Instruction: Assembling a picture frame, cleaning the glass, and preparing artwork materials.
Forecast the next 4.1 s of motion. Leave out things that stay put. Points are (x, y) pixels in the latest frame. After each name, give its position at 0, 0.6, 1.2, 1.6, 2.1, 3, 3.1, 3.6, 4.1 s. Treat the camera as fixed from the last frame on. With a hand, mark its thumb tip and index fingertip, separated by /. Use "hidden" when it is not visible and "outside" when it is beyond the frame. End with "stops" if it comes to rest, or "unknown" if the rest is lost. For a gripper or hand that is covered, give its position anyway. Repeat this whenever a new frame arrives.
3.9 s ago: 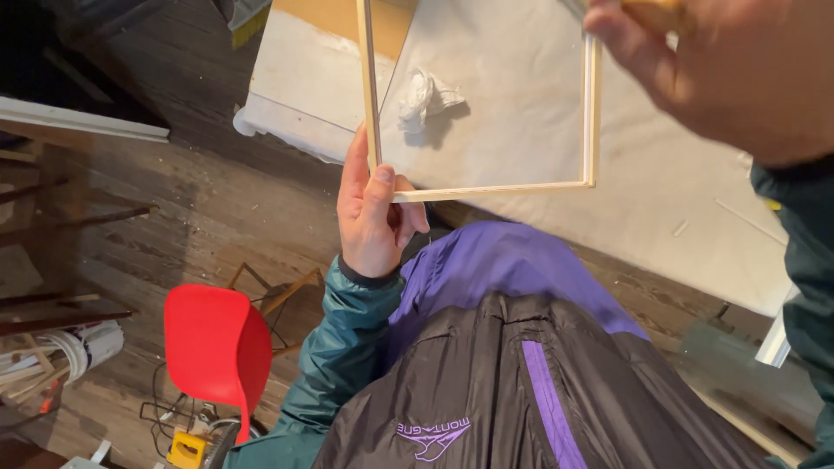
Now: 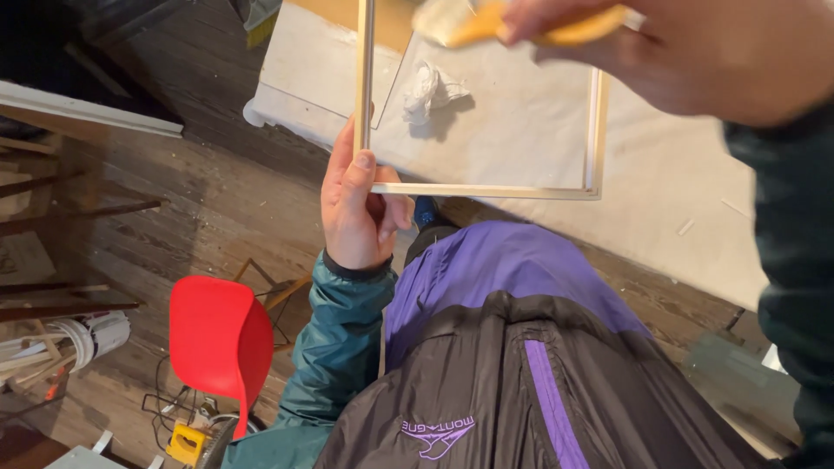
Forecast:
wooden picture frame with glass: (480, 85) (471, 78) (477, 86) (494, 98) (496, 100) (511, 64) (519, 60) (560, 50) (545, 66)
flat wooden-handled paintbrush: hidden (588, 144) (632, 9) (588, 27) (542, 36) outside (802, 331) (791, 245) (780, 153)
left hand: (362, 155)/(368, 108) (357, 154)/(359, 109) (365, 167)/(365, 117) (378, 174)/(378, 123) (389, 176)/(386, 125) (399, 144)/(399, 97) (403, 137)/(404, 90) (432, 112)/(438, 62) (422, 148)/(424, 98)

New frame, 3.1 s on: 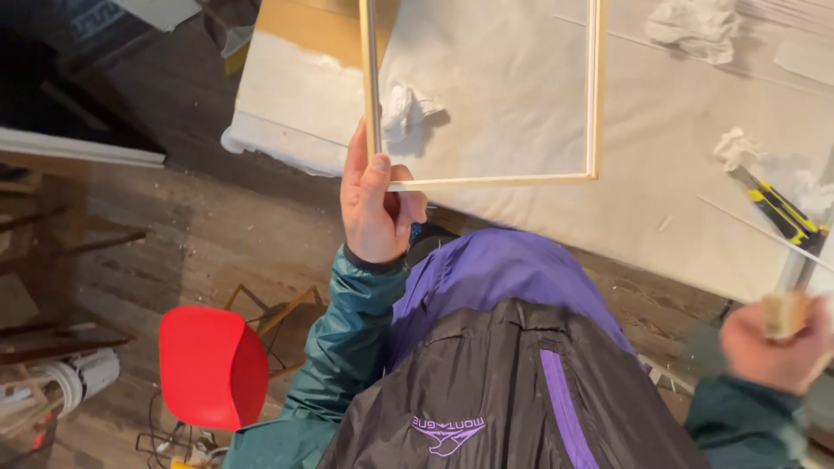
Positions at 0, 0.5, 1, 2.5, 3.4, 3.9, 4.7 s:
wooden picture frame with glass: (483, 78) (522, 66) (509, 82) (475, 90) (520, 92) (528, 90) outside
flat wooden-handled paintbrush: (784, 315) (765, 233) (745, 146) hidden hidden (808, 216) (636, 150)
left hand: (378, 159)/(376, 114) (404, 134)/(406, 85) (397, 168)/(396, 120) (362, 197)/(365, 142) (383, 202)/(392, 148) (397, 199)/(399, 145) (330, 164)/(285, 95)
right hand: (809, 310)/(798, 328) (646, 372)/(641, 383) outside/(806, 207) (510, 109)/(480, 118) unknown

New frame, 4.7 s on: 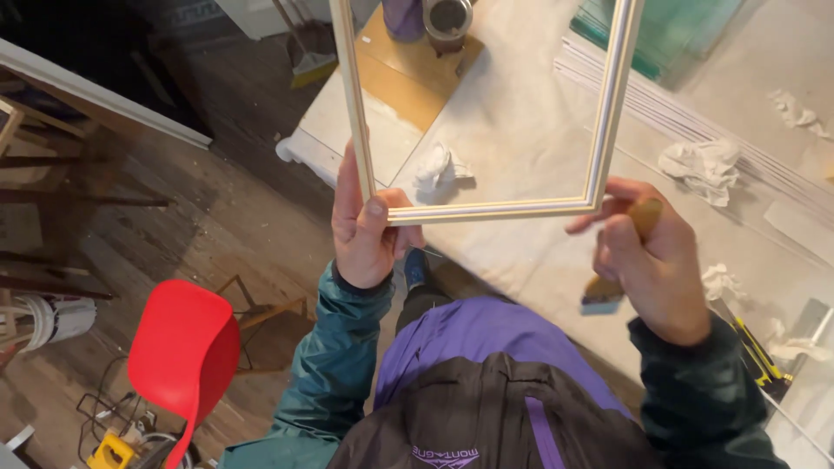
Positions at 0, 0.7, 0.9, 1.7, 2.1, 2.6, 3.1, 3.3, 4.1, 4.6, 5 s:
wooden picture frame with glass: (482, 91) (437, 101) (428, 104) (439, 90) (442, 95) (504, 173) (482, 150) (445, 128) (414, 116) (414, 119) (413, 123)
flat wooden-handled paintbrush: (618, 258) (537, 244) (520, 246) (513, 232) (593, 286) stops
yellow and black utility knife: (753, 352) (753, 352) (753, 352) (753, 352) (753, 352) (734, 329) (768, 361) (659, 272) (418, 162) (417, 163) (564, 89)
left hand: (372, 198)/(352, 135) (307, 188)/(328, 137) (302, 185)/(326, 142) (320, 163)/(337, 119) (348, 193)/(362, 151) (402, 259)/(412, 216) (373, 244)/(373, 183) (336, 233)/(334, 168) (297, 224)/(297, 153) (301, 227)/(301, 156) (298, 233)/(303, 159)
right hand: (614, 215)/(596, 190) (525, 209)/(526, 191) (512, 213)/(513, 195) (508, 210)/(510, 197) (549, 273)/(560, 262) (727, 345)/(747, 330) (753, 344)/(787, 322) (654, 279)/(688, 233) (443, 184)/(416, 106) (440, 183)/(413, 107) (556, 143)/(568, 92)

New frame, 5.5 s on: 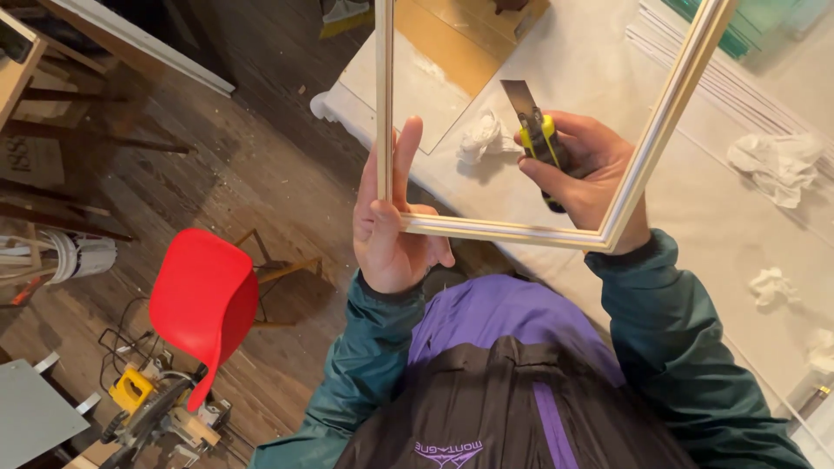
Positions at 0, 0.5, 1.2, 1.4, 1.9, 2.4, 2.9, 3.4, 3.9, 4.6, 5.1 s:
wooden picture frame with glass: (528, 104) (536, 104) (537, 110) (538, 112) (548, 126) (587, 156) (561, 157) (543, 163) (568, 170) (560, 168) (630, 183)
flat wooden-handled paintbrush: (630, 281) (630, 281) (630, 281) (630, 281) (630, 281) (630, 281) (627, 276) (624, 271) (602, 321) (634, 285) (668, 272)
yellow and black utility knife: (541, 143) (554, 122) (556, 135) (556, 130) (713, 209) (760, 386) stops
left hand: (372, 202)/(385, 128) (374, 201)/(392, 130) (374, 203)/(393, 132) (376, 204)/(393, 133) (386, 207)/(406, 141) (441, 207)/(459, 148) (429, 240)/(440, 187) (424, 246)/(435, 192) (448, 252)/(461, 198) (448, 258)/(452, 196) (520, 246)/(518, 198)
right hand: (525, 164)/(537, 114) (544, 154)/(554, 97) (548, 158)/(558, 103) (545, 154)/(557, 99) (695, 211)/(732, 194) (670, 316)/(693, 302) (588, 233)/(603, 210) (622, 280)/(629, 262) (600, 336)/(602, 317) (577, 315)/(563, 300) (639, 285)/(627, 287)

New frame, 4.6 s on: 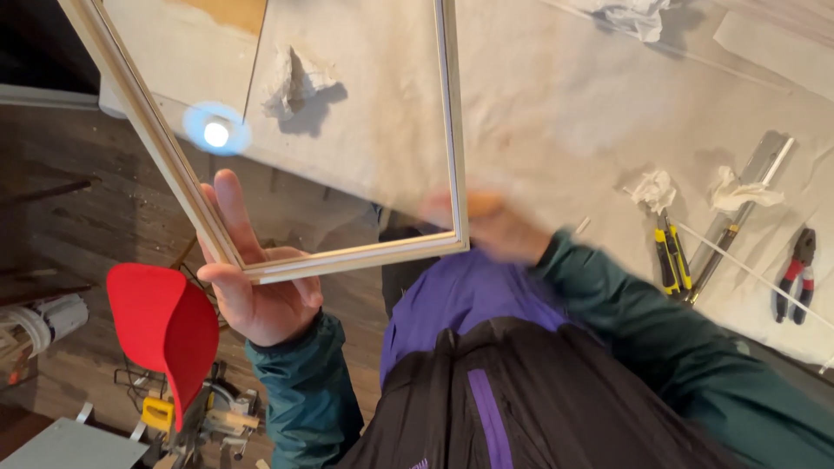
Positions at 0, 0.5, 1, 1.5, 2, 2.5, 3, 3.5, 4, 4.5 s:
wooden picture frame with glass: (300, 117) (391, 105) (530, 137) (507, 152) (440, 103) (433, 96) (423, 91) (392, 60) (390, 47) (390, 47)
flat wooden-handled paintbrush: (482, 205) (528, 171) (702, 173) (609, 238) (555, 66) (541, 58) (486, 158) (453, 126) (574, 193) (719, 203)
left hand: (194, 280)/(201, 195) (272, 237)/(284, 166) (379, 157)/(413, 133) (400, 101)/(425, 108) (366, 198)/(346, 158) (351, 191)/(343, 154) (346, 189)/(339, 126) (316, 164)/(307, 105) (312, 163)/(300, 146) (495, 195)/(496, 178)
right hand: (439, 255)/(421, 243) (507, 194)/(500, 198) (718, 125)/(671, 125) (615, 196)/(601, 189) (533, 36)/(536, 48) (521, 33)/(529, 31) (468, 155)/(482, 130) (435, 129)/(450, 104) (556, 193)/(574, 188) (681, 209)/(714, 194)

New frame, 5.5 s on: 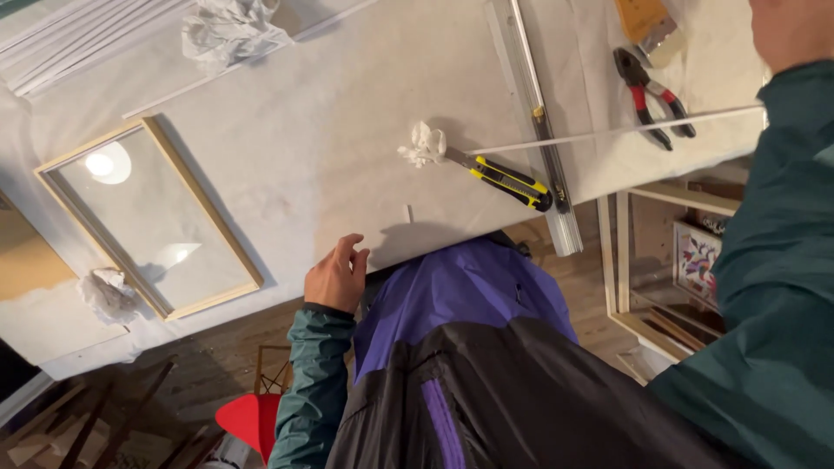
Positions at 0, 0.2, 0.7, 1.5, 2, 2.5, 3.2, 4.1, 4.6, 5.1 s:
yellow and black utility knife: (503, 181) (503, 181) (503, 181) (489, 171) (480, 165) (492, 177) (717, 80) (723, 86) stops
thin white spacer strip: (625, 130) (625, 130) (650, 123) (289, 81) (305, 4) stops
large crumpled paper towel: (232, 31) (232, 31) (232, 31) (232, 31) (231, 25) outside stops
metal ruler with glass cutter: (537, 120) (537, 120) (537, 120) (537, 120) (537, 120) (537, 120) (537, 120) (533, 107) (581, 94) (634, 70)
left hand: (366, 253)/(358, 240) (370, 245)/(365, 233) (497, 200)/(522, 174) (399, 238)/(403, 213) (292, 104)/(306, 79) (309, 48)/(327, 25) (390, 185)/(405, 180) (411, 224)/(409, 192) stops

